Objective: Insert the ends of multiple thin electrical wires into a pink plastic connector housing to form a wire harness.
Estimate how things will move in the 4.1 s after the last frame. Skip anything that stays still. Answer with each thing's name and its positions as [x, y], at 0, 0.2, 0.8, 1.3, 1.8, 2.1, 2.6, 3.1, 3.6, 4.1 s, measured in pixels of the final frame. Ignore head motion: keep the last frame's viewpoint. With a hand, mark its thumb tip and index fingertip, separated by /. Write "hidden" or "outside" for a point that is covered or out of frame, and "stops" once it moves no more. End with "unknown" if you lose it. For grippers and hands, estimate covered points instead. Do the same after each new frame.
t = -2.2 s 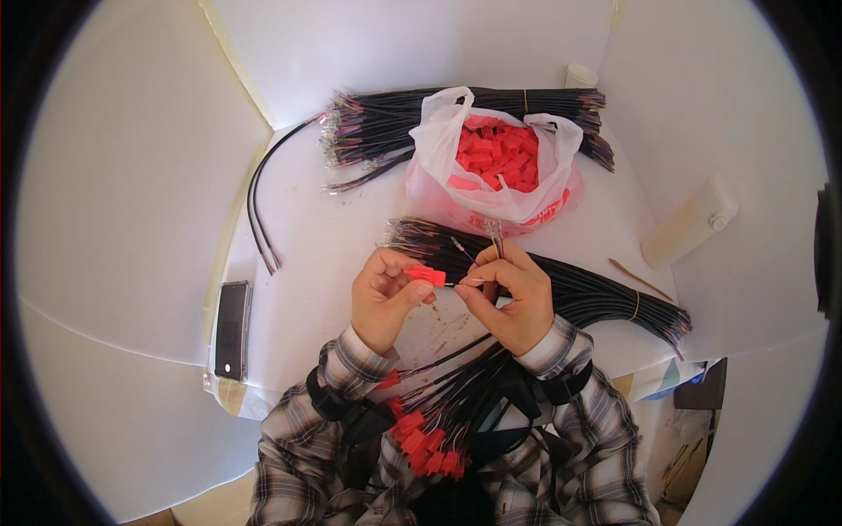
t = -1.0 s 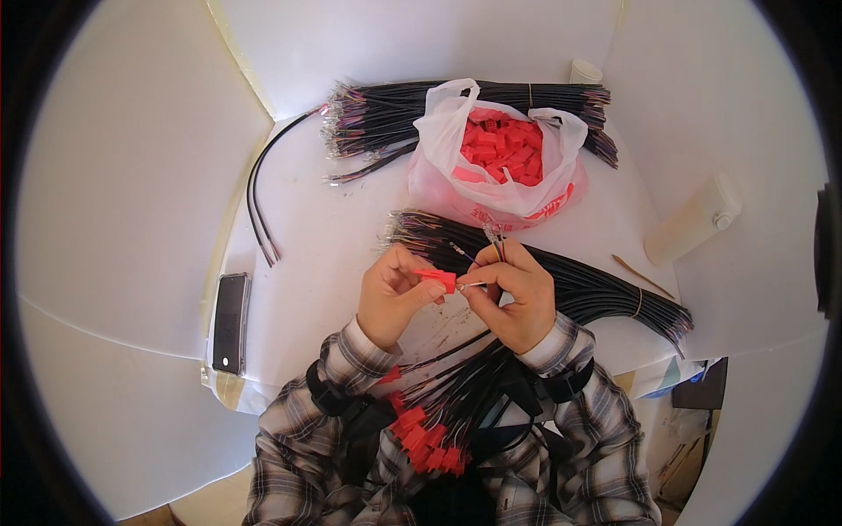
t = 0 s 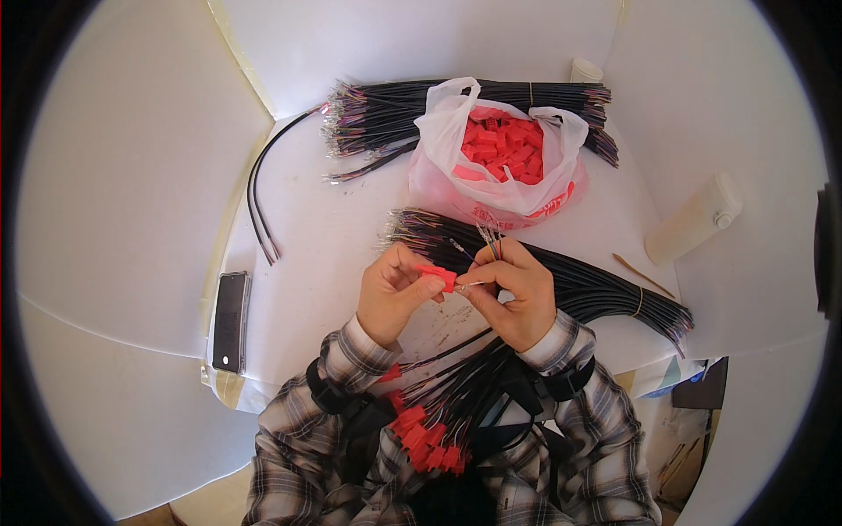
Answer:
pink connector housing: [437, 276] [428, 265] [432, 276] [420, 283] [413, 285] [421, 272] stops
black cable with thin colored wires: [492, 283] [491, 274] [489, 284] [479, 292] [473, 291] [476, 298] [477, 298] [478, 296] [480, 295] [482, 284]
left hand: [436, 279]/[425, 270] [427, 268]/[416, 259] [431, 284]/[417, 262] [430, 289]/[431, 265] [432, 285]/[435, 280] [421, 267]/[421, 254] [426, 275]/[426, 258] [430, 282]/[423, 258] [438, 289]/[429, 262] [432, 285]/[422, 258]
right hand: [467, 290]/[465, 277] [469, 282]/[471, 267] [481, 286]/[485, 283] [461, 296]/[469, 290] [456, 295]/[457, 287] [464, 302]/[474, 299] [465, 307]/[476, 300] [463, 296]/[471, 288] [463, 296]/[465, 290] [462, 288]/[465, 273]

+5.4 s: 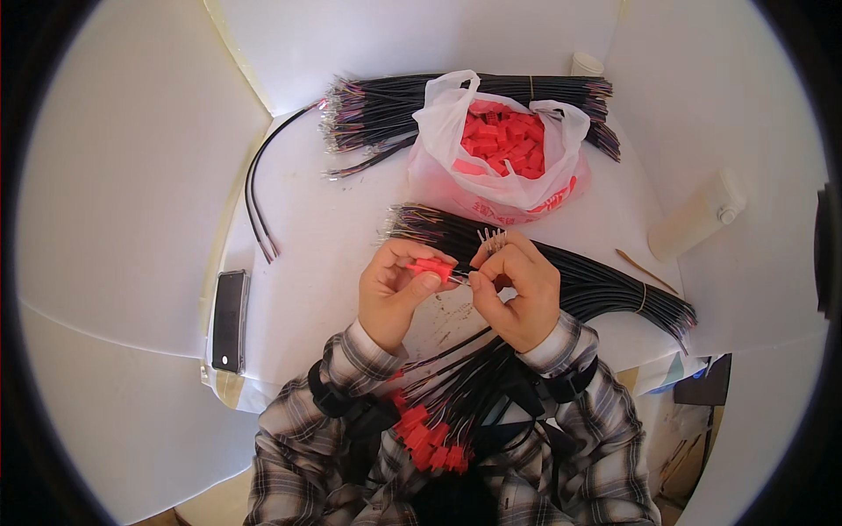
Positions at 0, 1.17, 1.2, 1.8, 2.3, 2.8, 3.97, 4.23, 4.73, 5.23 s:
pink connector housing: [432, 268] [432, 271] [432, 271] [436, 274] [437, 274] [417, 265] [405, 277] stops
black cable with thin colored wires: [487, 281] [485, 288] [485, 288] [486, 288] [488, 290] [477, 281] [468, 296] stops
left hand: [433, 275]/[428, 253] [437, 283]/[430, 256] [437, 283]/[430, 256] [443, 285]/[434, 257] [439, 283]/[436, 258] [419, 269]/[419, 249] [433, 276]/[437, 274] stops
right hand: [474, 278]/[488, 277] [471, 290]/[473, 279] [470, 290]/[473, 279] [472, 289]/[474, 277] [471, 288]/[476, 278] [470, 285]/[477, 265] [467, 282]/[481, 255] [466, 280]/[480, 257] [465, 285]/[477, 269] [465, 283]/[479, 270]

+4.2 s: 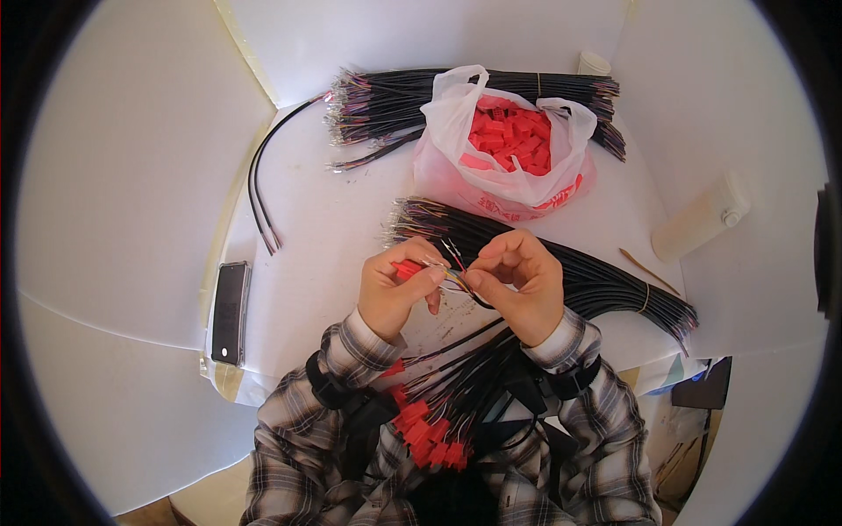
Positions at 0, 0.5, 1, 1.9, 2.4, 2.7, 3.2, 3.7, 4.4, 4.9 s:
pink connector housing: [409, 271] [407, 269] [406, 269] [408, 270] [437, 265] [441, 271] [441, 268] [439, 267] [445, 273] [442, 278]
black cable with thin colored wires: [474, 292] [473, 291] [473, 293] [480, 291] [491, 281] [497, 286] [494, 288] [490, 288] [493, 294] [492, 298]
left hand: [437, 269]/[441, 269] [435, 267]/[437, 267] [433, 266]/[438, 266] [434, 267]/[446, 267] [444, 276]/[443, 246] [448, 285]/[447, 258] [444, 282]/[441, 255] [440, 279]/[437, 253] [448, 288]/[443, 258] [448, 297]/[441, 268]
right hand: [471, 275]/[486, 252] [470, 280]/[483, 264] [470, 278]/[484, 265] [481, 275]/[472, 269] [473, 272]/[473, 261] [484, 264]/[481, 245] [497, 269]/[494, 250] [497, 285]/[488, 264] [485, 286]/[482, 272] [492, 291]/[490, 279]

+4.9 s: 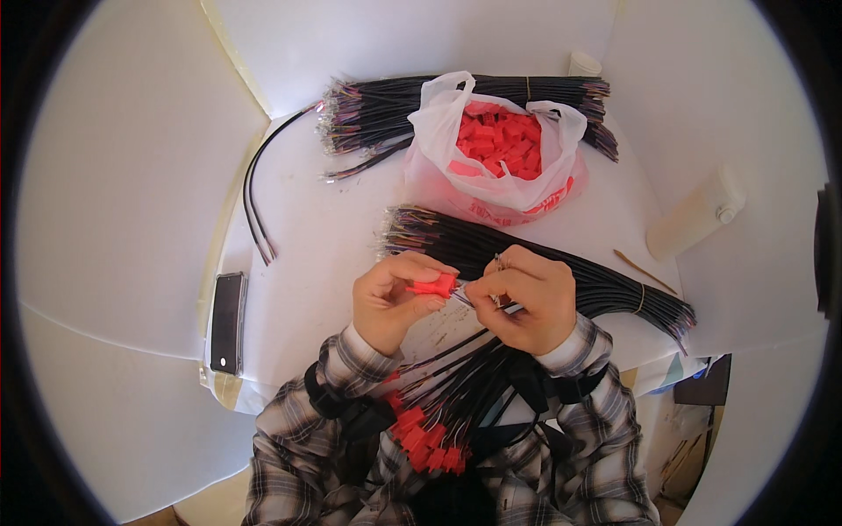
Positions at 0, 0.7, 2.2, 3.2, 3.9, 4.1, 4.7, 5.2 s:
black cable with thin colored wires: [484, 304] [483, 305] [478, 324] [482, 310] [484, 307] [483, 307] [482, 294] [479, 292]
left hand: [442, 303]/[434, 276] [439, 305]/[435, 274] [438, 313]/[446, 275] [443, 303]/[438, 272] [440, 300]/[436, 269] [440, 300]/[436, 268] [430, 283]/[428, 257] [428, 282]/[427, 252]
right hand: [484, 297]/[482, 285] [483, 307]/[481, 292] [480, 324]/[476, 310] [475, 300]/[477, 293] [476, 299]/[479, 291] [477, 298]/[479, 291] [471, 288]/[471, 275] [480, 280]/[467, 254]

